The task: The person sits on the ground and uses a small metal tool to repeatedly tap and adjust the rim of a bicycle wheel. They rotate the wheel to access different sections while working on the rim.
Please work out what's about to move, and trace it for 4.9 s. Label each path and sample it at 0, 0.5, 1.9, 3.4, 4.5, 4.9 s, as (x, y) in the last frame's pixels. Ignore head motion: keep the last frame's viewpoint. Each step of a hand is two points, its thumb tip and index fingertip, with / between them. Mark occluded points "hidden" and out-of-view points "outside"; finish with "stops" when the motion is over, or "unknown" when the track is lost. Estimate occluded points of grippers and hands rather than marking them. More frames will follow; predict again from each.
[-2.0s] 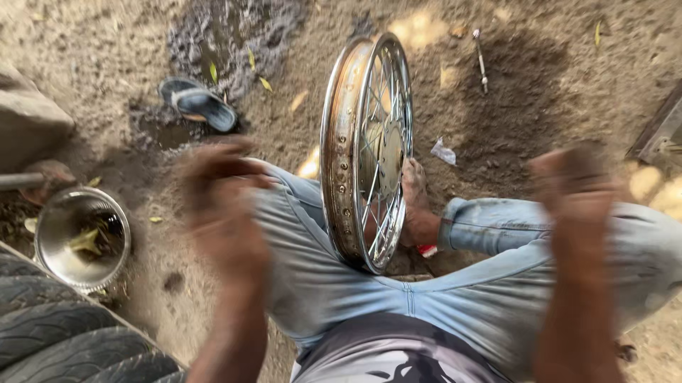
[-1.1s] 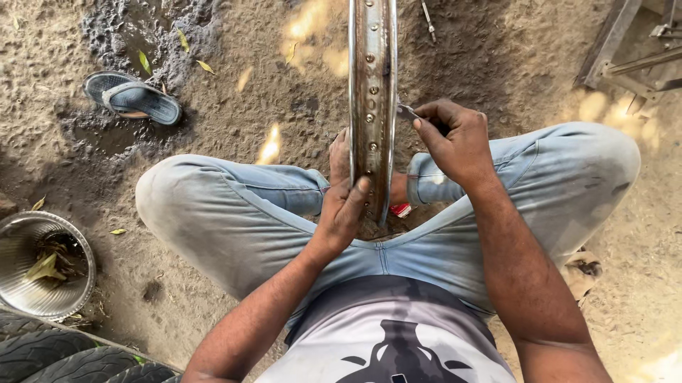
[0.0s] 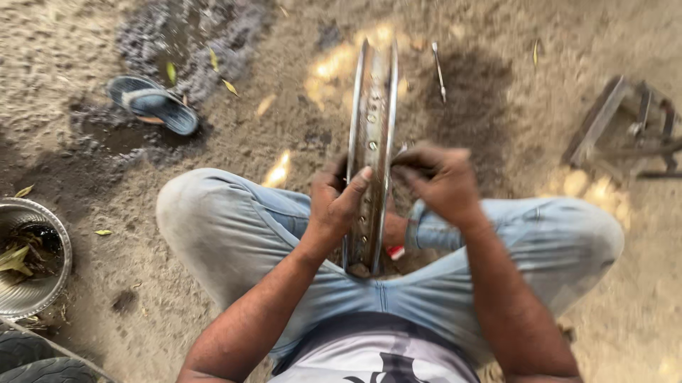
chrome spoked wheel rim: (371, 157) (360, 163) (380, 167) (376, 169) (384, 173) (392, 171)
small metal spoke wrench: (404, 160) (411, 137) (416, 173) hidden (421, 187) (433, 175)
left hand: (367, 176)/(366, 162) (372, 165)/(369, 157) (386, 188)/(372, 167) (380, 188)/(384, 182) (385, 183)/(387, 195) (378, 195)/(387, 178)
right hand: (398, 173)/(397, 164) (422, 140)/(422, 128) (411, 175)/(418, 169) (394, 205)/(392, 198) (428, 195)/(424, 199) (424, 185)/(419, 183)

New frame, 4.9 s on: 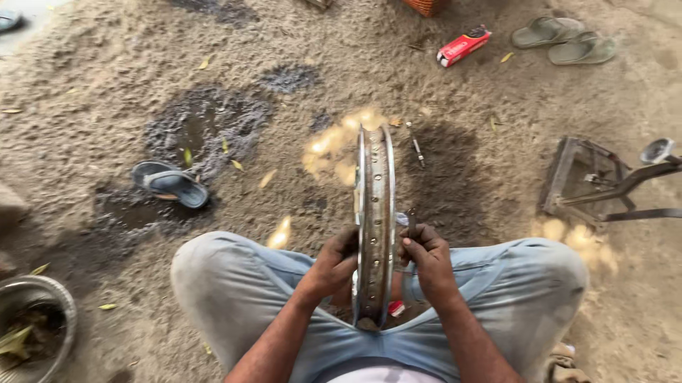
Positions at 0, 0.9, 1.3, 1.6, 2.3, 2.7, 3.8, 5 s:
small metal spoke wrench: (411, 228) (400, 233) (397, 237) (397, 238) (404, 232) (402, 236) (411, 247) hidden
left hand: (364, 248)/(371, 232) (365, 245)/(374, 233) (365, 245)/(374, 237) (366, 245)/(375, 236) (366, 244)/(374, 236) (368, 244)/(375, 237) (383, 234)/(370, 228) (382, 240)/(376, 230)
right hand: (405, 237)/(400, 236) (398, 244)/(393, 244) (396, 244)/(393, 246) (396, 245)/(392, 245) (409, 238)/(406, 234) (404, 240)/(401, 234) (404, 239)/(400, 241) (406, 260)/(402, 266)

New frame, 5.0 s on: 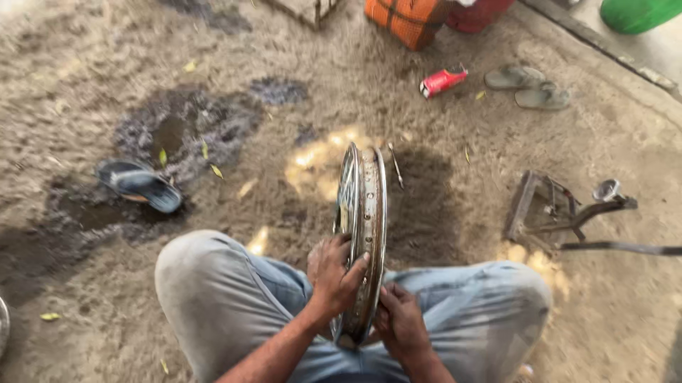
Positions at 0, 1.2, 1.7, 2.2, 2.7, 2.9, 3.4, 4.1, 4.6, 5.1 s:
chrome spoked wheel rim: (360, 243) (360, 241) (366, 232) (361, 228) (362, 235) (360, 232) (359, 236) stops
small metal spoke wrench: hidden hidden hidden hidden (398, 293) (399, 276) (402, 262) hidden hidden (380, 282)
left hand: (366, 257)/(359, 247) (363, 273)/(362, 251) (380, 259)/(376, 244) (377, 265)/(378, 252) (375, 269)/(373, 253) (365, 284)/(352, 258) (361, 285)/(352, 266) (359, 287)/(350, 272) (359, 286)/(346, 266) (353, 306)/(351, 275)
right hand: (385, 278)/(380, 284) (391, 239)/(391, 246) (408, 258)/(410, 263) (403, 271)/(403, 276) (391, 301)/(392, 296) (403, 284)/(399, 274) (392, 271)/(392, 255) (377, 293)/(371, 286) (371, 292)/(364, 280) (372, 288)/(370, 279)

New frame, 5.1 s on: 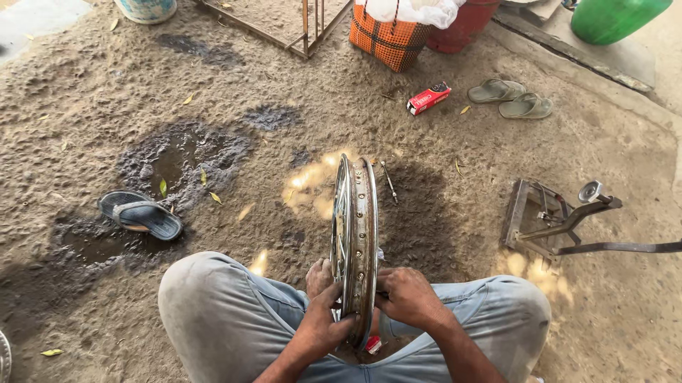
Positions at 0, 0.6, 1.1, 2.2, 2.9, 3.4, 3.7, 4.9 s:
left hand: (356, 318)/(352, 288) (355, 318)/(359, 295) (355, 319)/(359, 298) (357, 288)/(345, 270) (356, 293)/(349, 277) (354, 297)/(356, 285) (355, 298)/(350, 276) (357, 290)/(356, 282)
right hand: (373, 299)/(371, 290) (370, 315)/(367, 305) (367, 317)/(364, 307) (362, 288)/(362, 292) (370, 267)/(367, 269) (370, 262)/(362, 256) (379, 312)/(379, 318) (374, 251)/(368, 245)

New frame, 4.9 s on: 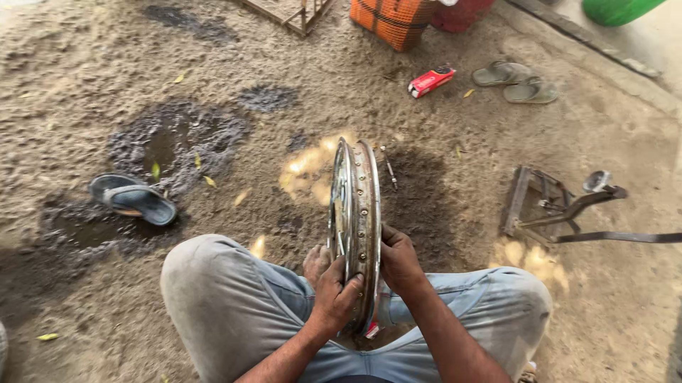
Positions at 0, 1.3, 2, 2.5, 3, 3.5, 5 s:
small metal spoke wrench: hidden hidden hidden (383, 286) (389, 226) hidden (388, 290)
left hand: (358, 278)/(356, 269) (358, 280)/(346, 257) (351, 260)/(351, 255) (360, 276)/(353, 257) (359, 274)/(356, 253) (363, 275)/(361, 257) (356, 295)/(346, 267)
right hand: (376, 238)/(370, 232) (372, 239)/(371, 235) (367, 282)/(361, 287) (375, 283)/(375, 285) (386, 224)/(383, 235) (396, 290)/(390, 295) (387, 292)/(387, 286)

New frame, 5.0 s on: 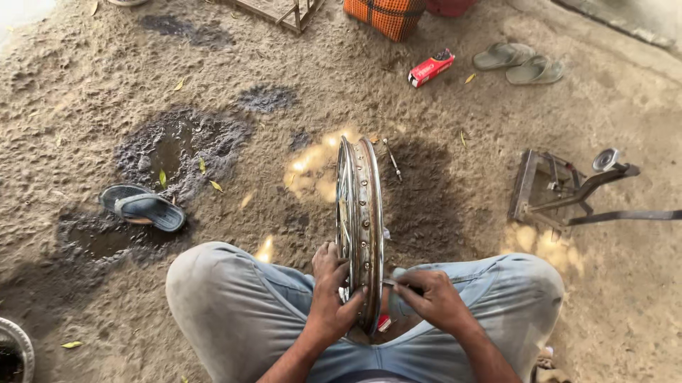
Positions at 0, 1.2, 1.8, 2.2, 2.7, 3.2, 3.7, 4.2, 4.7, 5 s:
small metal spoke wrench: (395, 283) hidden (396, 262) hidden hidden hidden (392, 269) (390, 258) (389, 247) (388, 241)
left hand: (363, 290)/(352, 263) (368, 287)/(363, 272) (366, 285)/(355, 272) (368, 284)/(360, 266) (367, 286)/(360, 271) (363, 303)/(357, 272) (362, 294)/(366, 289) (360, 236)/(361, 230) (361, 246)/(362, 240) (361, 250)/(362, 242)
right hand: (394, 285)/(394, 279) (376, 284)/(379, 289) (388, 274)/(392, 265) (383, 282)/(384, 272) (372, 278)/(374, 276) (382, 286)/(385, 282) (397, 275)/(398, 276) (360, 242)/(359, 238) (359, 245)/(358, 235) (383, 251)/(384, 247)

